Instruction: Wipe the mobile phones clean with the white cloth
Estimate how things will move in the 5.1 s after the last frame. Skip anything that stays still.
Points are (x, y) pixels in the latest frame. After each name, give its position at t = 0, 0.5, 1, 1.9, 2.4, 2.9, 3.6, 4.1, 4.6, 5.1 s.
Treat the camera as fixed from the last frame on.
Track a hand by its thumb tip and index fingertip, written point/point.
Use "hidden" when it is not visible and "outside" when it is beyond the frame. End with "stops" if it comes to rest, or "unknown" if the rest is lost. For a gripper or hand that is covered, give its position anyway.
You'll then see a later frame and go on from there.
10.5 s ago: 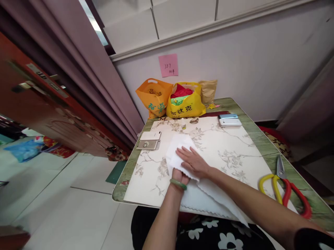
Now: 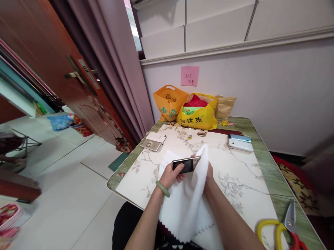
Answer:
white cloth: (188, 194) (190, 193) (190, 189) (189, 183) stops
black and silver keypad phone: (187, 165) (179, 164) (175, 173) (173, 172) (177, 163) (241, 154) stops
left hand: (184, 164)/(184, 170) (170, 160)/(172, 161) (166, 160)/(176, 163) (166, 161)/(172, 163) (161, 160)/(174, 160) (172, 162)/(177, 162) (174, 163)/(177, 162) (172, 165)/(176, 166) (155, 151)/(152, 141) (148, 151)/(152, 141)
right hand: (200, 157)/(195, 158) (209, 155)/(202, 152) unknown

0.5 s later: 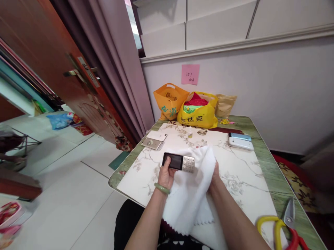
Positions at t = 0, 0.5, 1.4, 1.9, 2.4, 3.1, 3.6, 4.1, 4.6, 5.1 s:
white cloth: (190, 191) (190, 187) (189, 181) stops
black and silver keypad phone: (179, 162) (175, 171) (173, 170) (177, 161) (241, 152) stops
left hand: (170, 158)/(173, 159) (166, 158)/(176, 161) (166, 159)/(173, 161) (162, 158)/(175, 158) (172, 160)/(177, 160) (174, 161)/(177, 160) (173, 163)/(176, 164) (156, 149)/(152, 140) (148, 150)/(152, 140) (148, 145)/(150, 146)

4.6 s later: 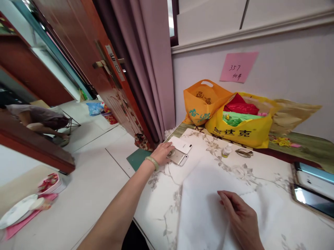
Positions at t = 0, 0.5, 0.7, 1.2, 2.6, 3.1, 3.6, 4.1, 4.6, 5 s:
white cloth: (219, 212) (219, 212) (219, 212) (219, 212) (219, 212) (228, 243) outside outside hidden hidden
gold and white smartphone with ring holder: (175, 156) (175, 155) (175, 156) hidden (245, 234) (220, 204) (224, 210) (221, 209) (213, 200) (214, 200)
left hand: (169, 161)/(176, 149) (170, 154)/(171, 156) (171, 154)/(174, 153) unknown
right hand: (221, 196)/(219, 195) (219, 197)/(219, 195) (219, 197)/(218, 195) (219, 198)/(218, 196) (241, 193)/(234, 188) (242, 231)/(253, 236) outside (264, 218)/(259, 204) (248, 172)/(251, 168) (226, 149)/(226, 149)

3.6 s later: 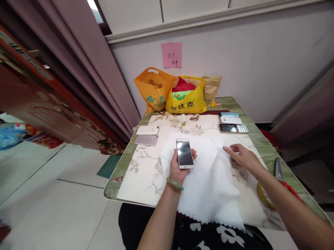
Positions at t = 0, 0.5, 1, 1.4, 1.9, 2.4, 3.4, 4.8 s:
white cloth: (206, 182) (201, 179) stops
small white and yellow spray bottle: (184, 122) (184, 122) (184, 122) (180, 125) (200, 141) (196, 148) (196, 146) (194, 150)
left hand: (177, 149)/(187, 147) (177, 151)/(186, 147) (172, 149)/(179, 146) (173, 149)/(181, 147) (174, 149)/(181, 146) (178, 150)/(185, 146) stops
right hand: (226, 151)/(231, 151) (200, 142)/(199, 139) (194, 128)/(196, 126) (179, 120)/(181, 121) (202, 134)/(193, 122) (194, 152)/(190, 140) (195, 150)/(192, 139) (194, 154)/(188, 143)

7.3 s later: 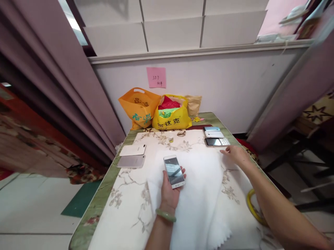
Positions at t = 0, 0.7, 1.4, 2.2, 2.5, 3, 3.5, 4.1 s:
white cloth: (194, 198) (194, 202) (188, 198) (190, 204) (188, 199) (188, 200) (188, 200) (187, 203)
left hand: (167, 169)/(175, 166) (168, 171)/(177, 166) (171, 171)/(177, 165) (172, 172)/(184, 171) (172, 172)/(177, 165) (172, 172)/(177, 165) (172, 171)/(177, 165) (169, 172)/(177, 168)
right hand: (222, 150)/(227, 152) (192, 162)/(186, 162) (177, 176)/(174, 161) (184, 217)/(172, 190) (177, 178)/(175, 160) (176, 181)/(175, 162) (178, 173)/(174, 160) (181, 187)/(171, 177)

